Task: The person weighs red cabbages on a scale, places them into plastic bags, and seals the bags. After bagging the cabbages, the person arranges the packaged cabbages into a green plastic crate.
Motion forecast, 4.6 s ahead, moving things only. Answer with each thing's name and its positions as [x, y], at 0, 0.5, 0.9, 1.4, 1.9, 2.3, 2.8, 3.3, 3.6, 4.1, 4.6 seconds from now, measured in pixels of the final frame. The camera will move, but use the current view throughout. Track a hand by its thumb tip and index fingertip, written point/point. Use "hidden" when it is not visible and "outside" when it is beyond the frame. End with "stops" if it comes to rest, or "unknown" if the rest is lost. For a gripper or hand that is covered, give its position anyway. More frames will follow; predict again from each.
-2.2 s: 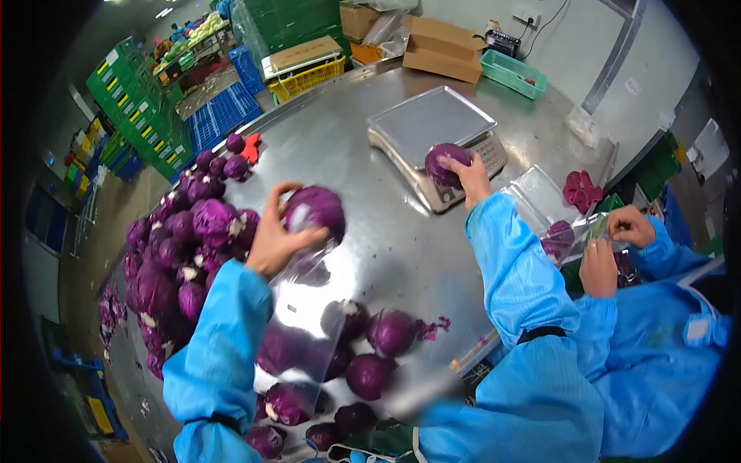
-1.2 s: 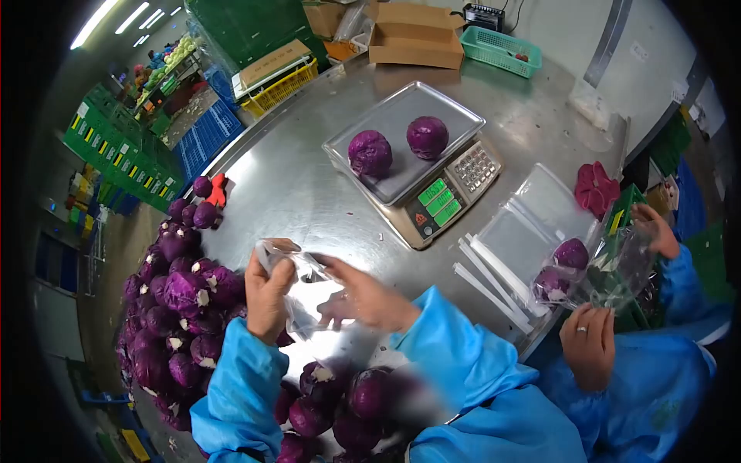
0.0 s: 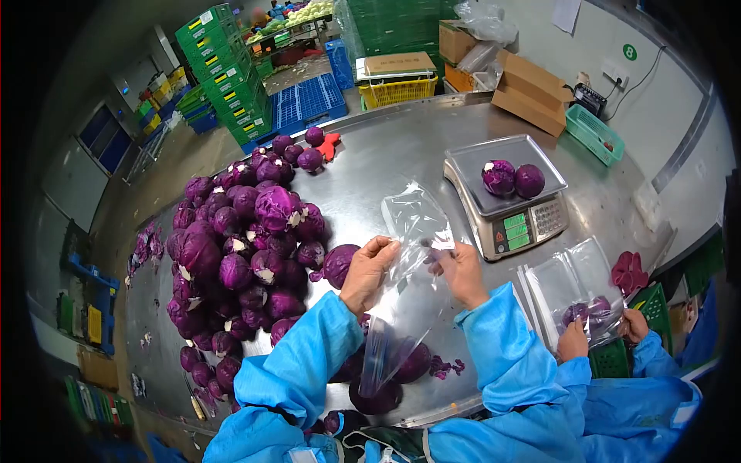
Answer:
red cabbage: [499, 177] [499, 177] [499, 177] [500, 176] [500, 178] [520, 214] [528, 253] [527, 231] [492, 266] [497, 324] [497, 348]
red cabbage: [529, 181] [529, 181] [529, 181] [529, 181] [529, 181] [529, 181] [528, 172] [521, 230] [507, 273] [469, 350] [509, 314]
clear plastic bag: [405, 284] [405, 307] [457, 277] [499, 198] [492, 204] [517, 208] [524, 221] [520, 233] [499, 255] [498, 340] [506, 332]
left hand: [396, 244]/[397, 244] [364, 238]/[368, 241] [442, 207]/[440, 209] [489, 159]/[486, 157] [468, 153]/[474, 152] [507, 156]/[512, 159] [515, 156]/[519, 159] [512, 187]/[511, 199] [476, 176]/[478, 186] [506, 333]/[507, 326] [329, 414]/[336, 401]
right hand: [433, 246]/[424, 247] [443, 264]/[419, 256] [491, 233]/[470, 228] [517, 177]/[517, 176] [532, 195]/[522, 190] [556, 187]/[545, 186] [545, 168]/[541, 166] [572, 222]/[554, 225] [563, 222]/[549, 228] [559, 320]/[550, 322] [571, 316]/[575, 307]

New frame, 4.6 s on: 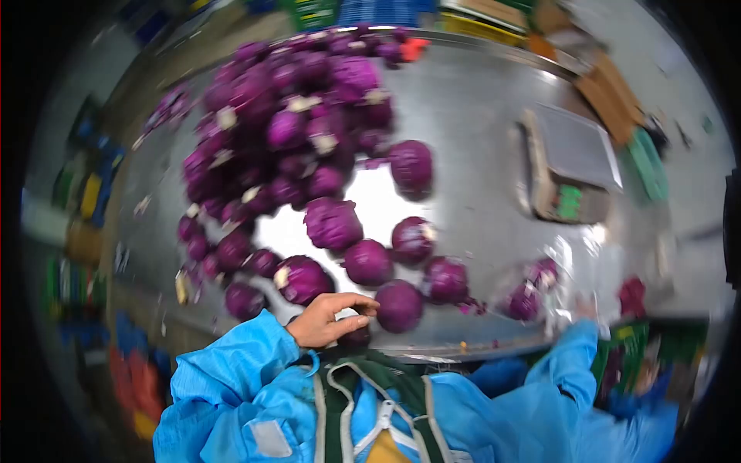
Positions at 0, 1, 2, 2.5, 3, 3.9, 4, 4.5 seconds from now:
clear plastic bag: [573, 289] [246, 288] [161, 314] [206, 298] [195, 311] [509, 168] [516, 176] [546, 140]
red cabbage: hidden [151, 278] [178, 243] [253, 233] [353, 222] [593, 157] [590, 159] [590, 165]
red cabbage: hidden [187, 227] [187, 227] [187, 227] [186, 228] [557, 129] [565, 136] [580, 147]
left hand: [365, 320]/[375, 305] [291, 332]/[252, 293] [159, 269]/[147, 253] [216, 215]/[202, 191] [203, 248]/[196, 233] [561, 126]/[542, 112] [570, 136]/[550, 120] [542, 79]/[546, 115]
right hand: [578, 305]/[583, 299] [259, 279]/[262, 279] [178, 252]/[194, 227] [258, 252]/[283, 215] [352, 249]/[379, 203] [586, 154]/[601, 154] [583, 156]/[600, 158] [557, 158]/[559, 124]

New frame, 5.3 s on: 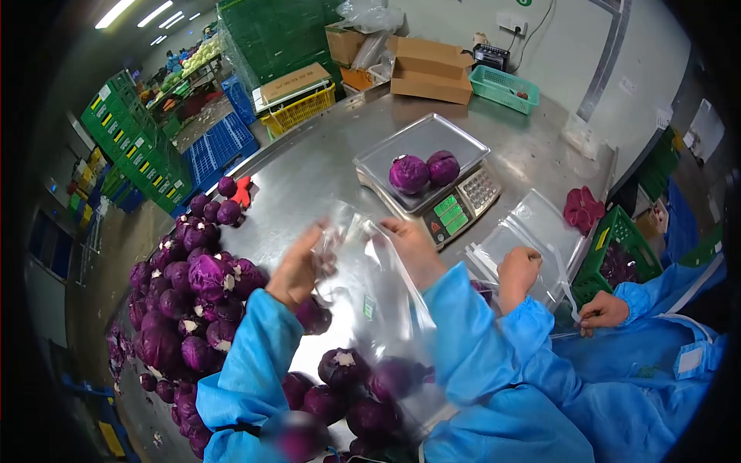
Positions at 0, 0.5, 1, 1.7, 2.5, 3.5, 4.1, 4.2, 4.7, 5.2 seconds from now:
clear plastic bag: [376, 301] [445, 211] [428, 230] outside hidden [207, 451] [317, 354] [339, 364] [440, 204] [444, 185]
red cabbage: [442, 168] [442, 168] [442, 168] [458, 157] [366, 328] stops
red cabbage: [366, 450] [366, 450] [366, 450] [366, 450] [366, 450] [455, 158] [454, 160] [454, 160] [454, 160] [433, 165]
left hand: [326, 231]/[329, 225] [399, 162]/[396, 160] [385, 171]/[386, 171] [122, 403]/[130, 409] unknown
right hand: [371, 234]/[364, 231] [461, 162]/[462, 157] [441, 163]/[440, 162] [449, 169]/[463, 147] outside/[308, 460] [445, 147]/[463, 143] [406, 290]/[385, 286] [416, 286]/[402, 287] [473, 161]/[472, 168] [450, 156]/[443, 158]

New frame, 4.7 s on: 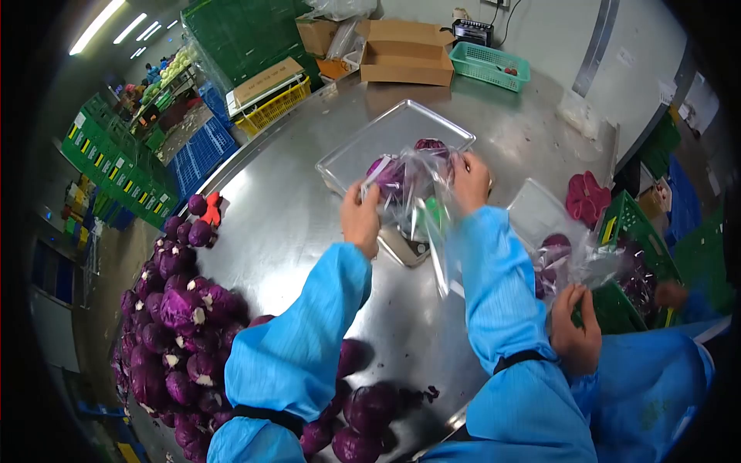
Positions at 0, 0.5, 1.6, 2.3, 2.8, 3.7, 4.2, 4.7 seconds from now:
clear plastic bag: [419, 208] [427, 185] [358, 412] [400, 385] [419, 323] stops
red cabbage: [388, 177] [371, 183] [323, 427] [401, 433] [416, 331] [416, 331] hidden hidden
red cabbage: [431, 155] [405, 165] outside outside outside [336, 417] hidden hidden
clear plastic bag: hidden hidden hidden hidden [473, 292] [486, 246] outside outside
left hand: [376, 185]/[375, 180] [345, 164]/[356, 161] [224, 453]/[258, 455] outside outside/[427, 453] [253, 453]/[243, 438] outside unknown
right hand: [453, 156]/[452, 164] [425, 151]/[417, 154] [302, 444]/[292, 433] outside/[347, 455] [486, 243]/[484, 239] [530, 170]/[530, 170] outside [274, 384]/[282, 363]

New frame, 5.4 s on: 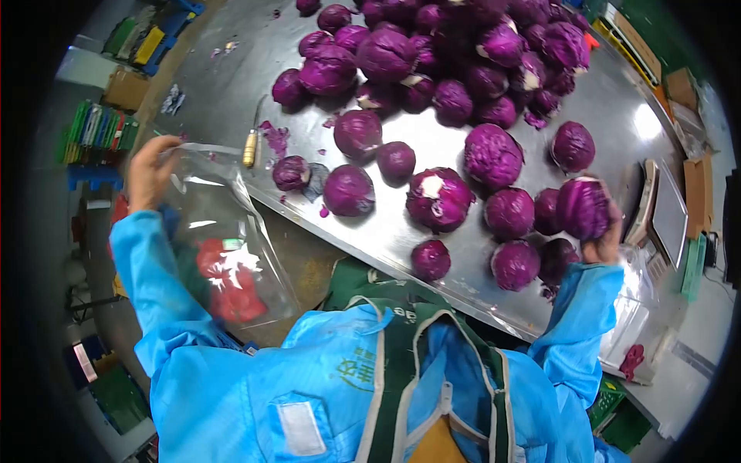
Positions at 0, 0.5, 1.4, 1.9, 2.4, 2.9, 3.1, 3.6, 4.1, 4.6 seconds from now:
red cabbage: [582, 208] [404, 192] [442, 189] [427, 158] [459, 178] [452, 159] [454, 149] [430, 135] hidden hidden
clear plastic bag: [226, 237] [250, 233] [285, 202] [278, 184] [286, 150] [293, 158] [272, 161] [255, 228] [278, 224] [577, 187]
red cabbage: [291, 174] [291, 174] [317, 141] [324, 121] [320, 126] [320, 126] [320, 126] [320, 126] hidden hidden
red cabbage: [291, 88] [291, 88] [291, 88] [291, 88] [285, 83] [285, 95] [257, 99] [245, 163] [318, 143] [631, 133]
red cabbage: [396, 161] [396, 161] [396, 161] [396, 161] [396, 161] [396, 161] [396, 161] [391, 162] [425, 147] [655, 198]
left hand: [177, 154]/[177, 143] [252, 172]/[250, 165] [308, 156]/[316, 118] [332, 128]/[332, 90] [316, 80]/[299, 59] [290, 97]/[275, 77] [255, 92]/[251, 83] [230, 157]/[239, 142] [293, 123]/[318, 130] [656, 135]/[634, 126]
right hand: [608, 201]/[589, 176] [414, 185]/[414, 154] [461, 172]/[451, 159] [443, 138]/[436, 129] [485, 161]/[471, 146] [479, 143]/[468, 134] [470, 132]/[465, 126] [394, 163]/[400, 129] [413, 167]/[430, 121] [661, 192]/[663, 196]

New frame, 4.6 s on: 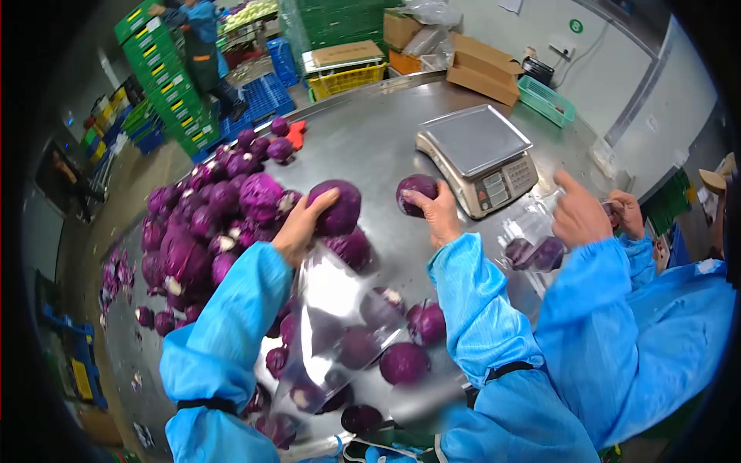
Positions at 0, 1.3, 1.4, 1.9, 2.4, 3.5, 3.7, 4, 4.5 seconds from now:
clear plastic bag: [336, 318] [426, 263] [434, 260] [527, 174] [515, 152] [476, 208] [492, 219] [503, 175] [500, 229]
red cabbage: [333, 207] [465, 145] [465, 145] [465, 145] [465, 145] [463, 219] [484, 211] [510, 177] [504, 242]
red cabbage: [417, 194] [487, 136] [487, 136] [487, 136] [487, 136] [510, 230] [533, 249] [498, 199] [490, 274]
left hand: [333, 193]/[331, 198] [414, 138]/[410, 139] [427, 156]/[431, 167] [451, 160]/[454, 167] [449, 136]/[450, 138] [449, 143]/[455, 146] [454, 140]/[463, 144] [520, 174]/[506, 169] [471, 186]/[472, 188]
right hand: [406, 193]/[421, 179] [419, 204]/[417, 182] [446, 195]/[441, 187] [501, 184]/[481, 185] [503, 149]/[494, 149] [593, 291]/[597, 274] [495, 167]/[484, 167] [546, 172]/[534, 170] [536, 185]/[530, 187]

